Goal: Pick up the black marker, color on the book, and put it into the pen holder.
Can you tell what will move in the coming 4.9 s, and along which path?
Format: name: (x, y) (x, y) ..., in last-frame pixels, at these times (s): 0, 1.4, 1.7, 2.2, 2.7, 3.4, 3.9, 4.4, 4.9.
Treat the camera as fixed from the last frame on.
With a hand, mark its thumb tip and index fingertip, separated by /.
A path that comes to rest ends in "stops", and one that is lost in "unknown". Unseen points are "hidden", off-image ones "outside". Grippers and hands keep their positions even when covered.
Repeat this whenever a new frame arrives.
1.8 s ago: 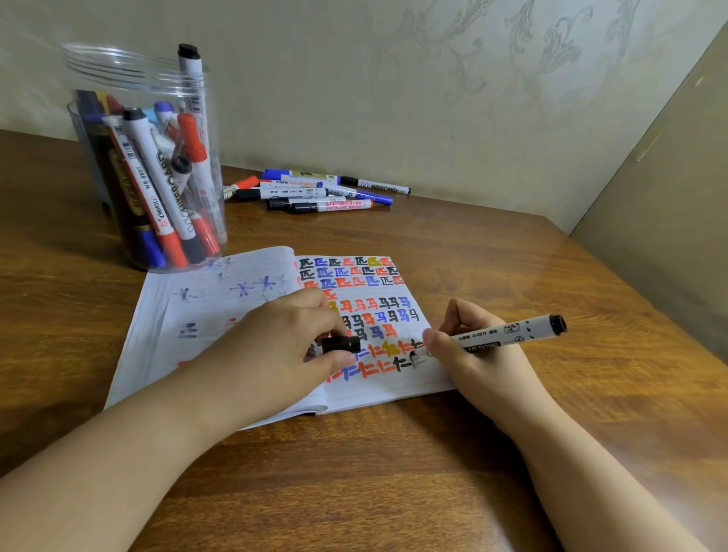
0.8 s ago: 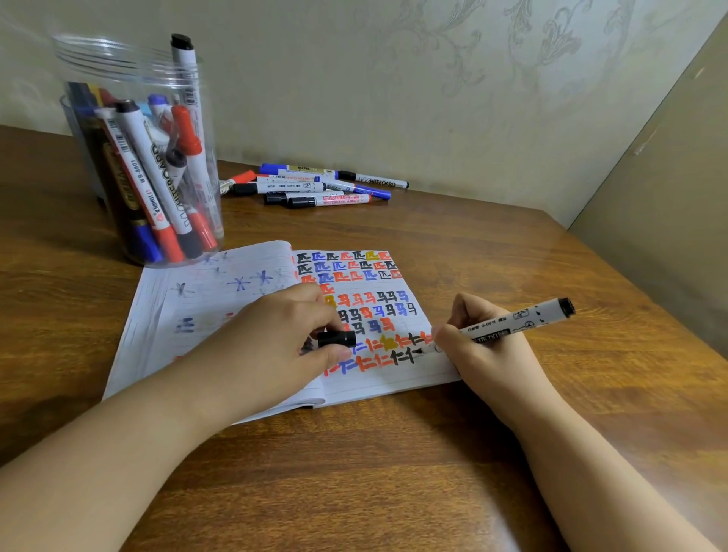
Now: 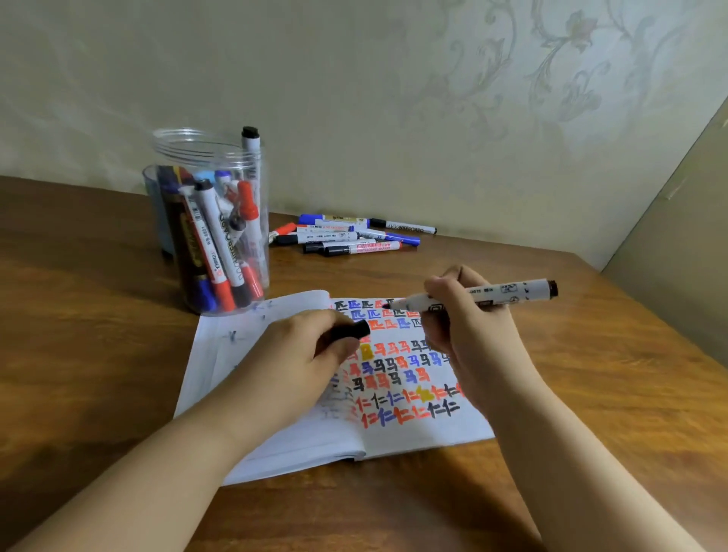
white marker with black ends: (472, 296) (377, 280) (303, 88) hidden hidden hidden hidden hidden hidden
black whiteboard marker with bold lettering: (317, 237) (317, 237) (317, 237) (317, 237) (317, 237) (327, 229) (432, 341) (437, 389) (460, 362)
left hand: (361, 334)/(372, 320) (325, 291)/(333, 275) (206, 257)/(203, 216) (190, 281)/(192, 239) (320, 273)/(323, 253) (315, 283)/(318, 269) (384, 335)/(377, 336) (381, 375)/(377, 393) (389, 360)/(388, 352)
right hand: (422, 281)/(438, 301) (428, 252)/(404, 273) (340, 57)/(343, 65) (243, 119)/(239, 141) (370, 240)/(366, 231) (307, 226)/(310, 216) (389, 357)/(388, 343) (381, 405)/(385, 392) (440, 342)/(448, 319)

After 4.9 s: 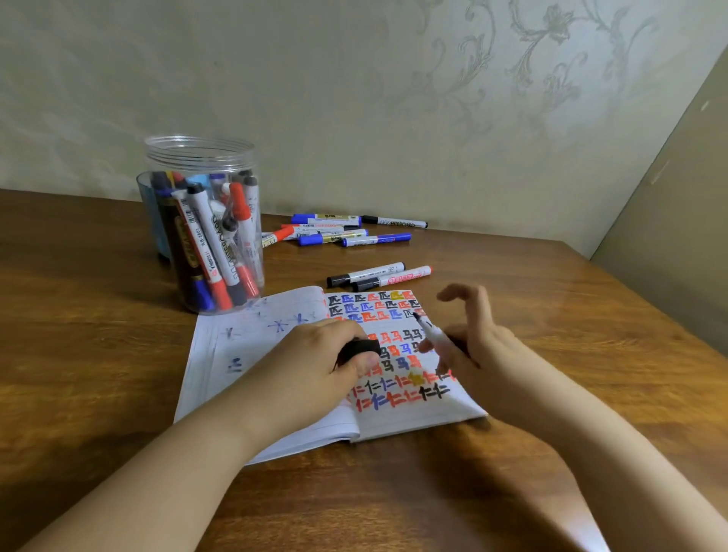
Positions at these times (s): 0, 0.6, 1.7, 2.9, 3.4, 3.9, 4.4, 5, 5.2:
black whiteboard marker with bold lettering: (446, 345) (527, 353) (528, 362) (426, 298) (412, 306) (403, 312) (300, 136) (240, 170) (246, 174)
left hand: (380, 347)/(379, 341) (401, 375)/(407, 360) (402, 385)/(407, 373) (343, 316)/(352, 297) (356, 327)/(368, 308) (350, 326)/(358, 315) (223, 266)/(218, 233) (200, 271)/(204, 239) (252, 260)/(255, 235)
right hand: (428, 328)/(434, 306) (474, 319)/(464, 349) (469, 361)/(497, 379) (388, 287)/(391, 297) (379, 295)/(399, 312) (369, 295)/(389, 319) (344, 107)/(339, 117) (228, 119)/(216, 112) (235, 121)/(221, 109)

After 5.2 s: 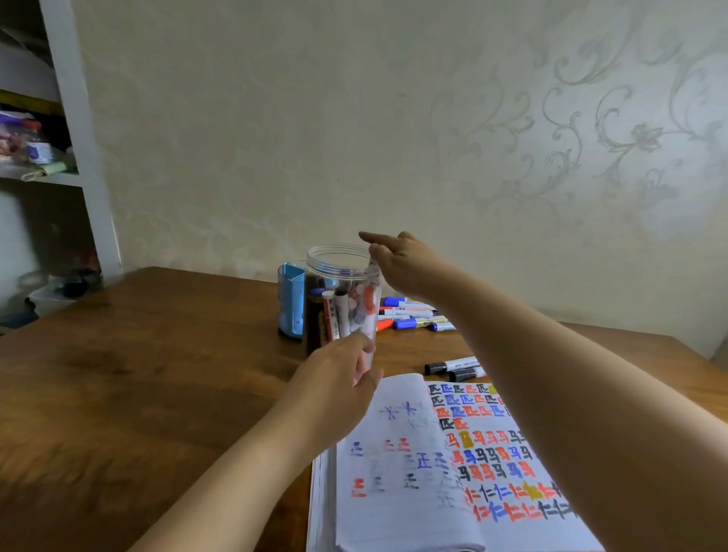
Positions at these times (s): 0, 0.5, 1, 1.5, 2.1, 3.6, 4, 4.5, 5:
black marker with fine print: (457, 364) (457, 364) (453, 363) (522, 415) (546, 492) (533, 470) (535, 479) (530, 480) (529, 476)
left hand: (384, 357)/(384, 332) (430, 357)/(430, 344) (423, 367)/(425, 350) (489, 404)/(483, 401) (493, 473)/(495, 473) (496, 444)/(490, 457) (495, 463)/(492, 464) (502, 470)/(490, 478) (497, 453)/(494, 462)
right hand: (372, 240)/(358, 228) (457, 334)/(448, 335) (441, 358)/(436, 355) (492, 417)/(488, 398) (492, 498)/(486, 472) (498, 470)/(494, 454) (493, 502)/(493, 480) (491, 484)/(475, 468) (491, 483)/(485, 465)

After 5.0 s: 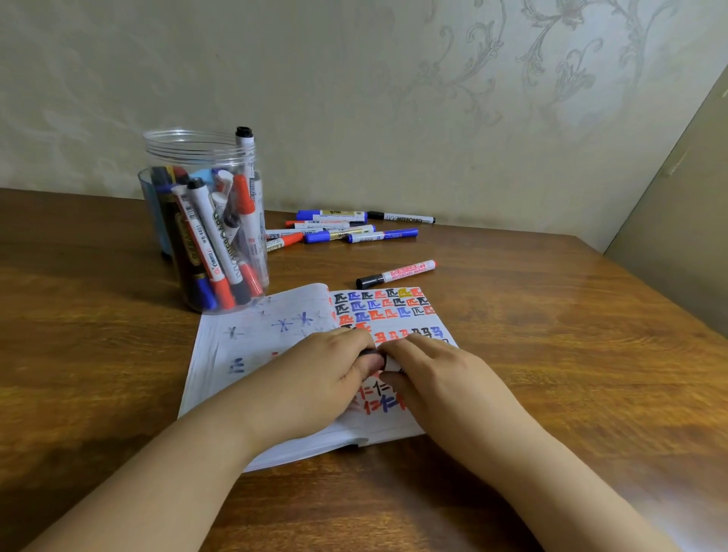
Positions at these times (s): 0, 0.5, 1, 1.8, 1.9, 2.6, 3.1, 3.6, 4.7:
black marker with fine print: (417, 365) (411, 367) (413, 367) (412, 358) (410, 361) (386, 365) (385, 355) (385, 363) (384, 365)
left hand: (387, 348)/(386, 357) (383, 364)/(387, 373) (384, 364)/(389, 376) (387, 351)/(392, 341) (387, 357)/(389, 352) (365, 344)/(344, 374) (364, 341)/(347, 371) (368, 350)/(347, 384) (368, 347)/(343, 374)
right hand: (380, 377)/(379, 362) (377, 380)/(382, 375) (378, 391)/(377, 371) (377, 361)/(382, 363) (374, 364)/(377, 359) (351, 360)/(358, 371) (342, 358)/(355, 363) (353, 365)/(364, 373) (349, 368)/(365, 376)

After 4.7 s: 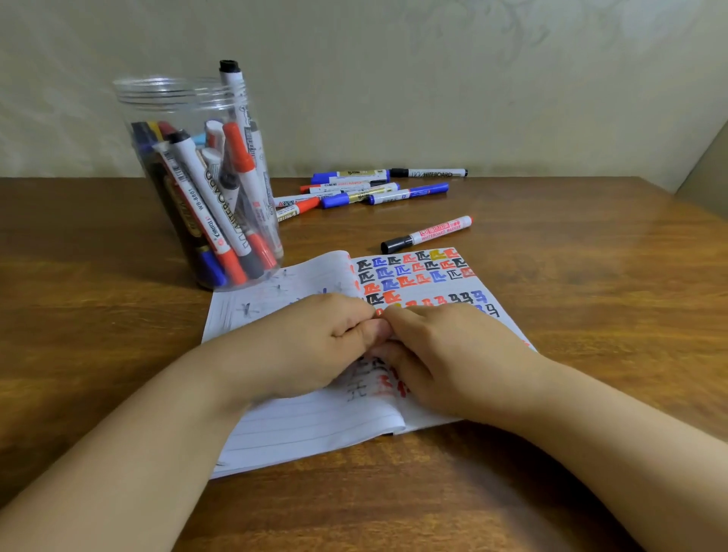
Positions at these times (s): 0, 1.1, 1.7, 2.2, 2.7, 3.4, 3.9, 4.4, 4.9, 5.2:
black marker with fine print: (419, 338) (561, 329) (635, 298) (635, 315) (634, 318) (642, 316) (505, 187) (494, 239) (450, 263) (465, 267)
left hand: (398, 318)/(370, 350) (426, 310)/(441, 307) (457, 352)/(459, 342) (454, 356)/(451, 350) (454, 358)/(454, 355) (452, 351)/(452, 345) (359, 270)/(360, 244) (382, 287)/(396, 257) (388, 277)/(397, 268) (392, 303)/(401, 290)
right hand: (377, 343)/(396, 351) (521, 272)/(500, 280) (536, 302)/(547, 310) (543, 314)/(584, 335) (542, 325)/(589, 342) (559, 323)/(601, 341) (435, 164)/(441, 198) (435, 226)/(468, 246) (409, 244)/(442, 267) (413, 251)/(452, 274)

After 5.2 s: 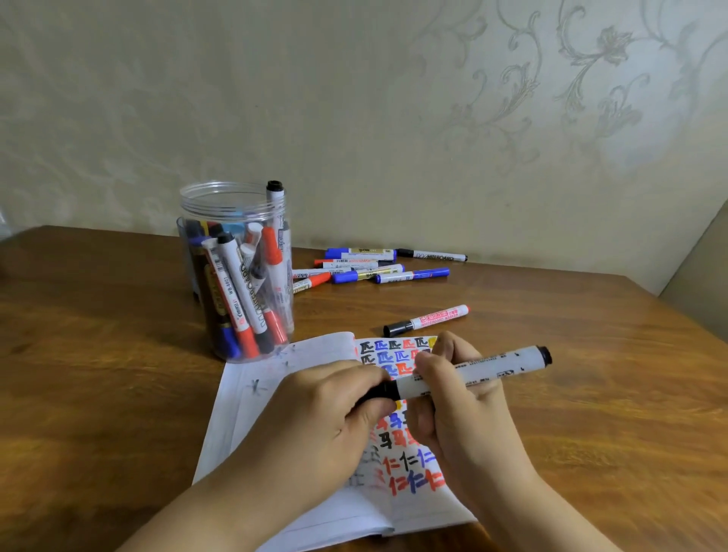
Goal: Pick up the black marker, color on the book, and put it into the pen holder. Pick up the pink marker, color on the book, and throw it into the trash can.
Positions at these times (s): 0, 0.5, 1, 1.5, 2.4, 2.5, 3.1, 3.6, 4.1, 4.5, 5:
black marker with fine print: (457, 376) (392, 322) (248, 149) (244, 218) stops
pink marker with black cap: (427, 320) (427, 320) (427, 320) (427, 320) (412, 306) (409, 322) (450, 436) (437, 432) (448, 444) (461, 404) (549, 455)
left hand: (390, 405)/(400, 391) (346, 327)/(352, 317) (233, 316)/(241, 296) (245, 320)/(256, 289) (355, 332)/(362, 305) (367, 335)/(370, 298) (385, 421)/(393, 426) (386, 422)/(386, 439) (387, 430)/(376, 457) (375, 397)/(377, 395) (398, 437)/(395, 439)
right hand: (412, 355)/(445, 388) (470, 294)/(436, 308) (277, 100)/(276, 108) (266, 152)/(262, 165) (391, 306)/(382, 298) (388, 320)/(378, 311) (391, 457)/(389, 442) (387, 446)/(378, 423) (377, 453)/(369, 430) (439, 396)/(438, 349) (450, 429)/(464, 435)

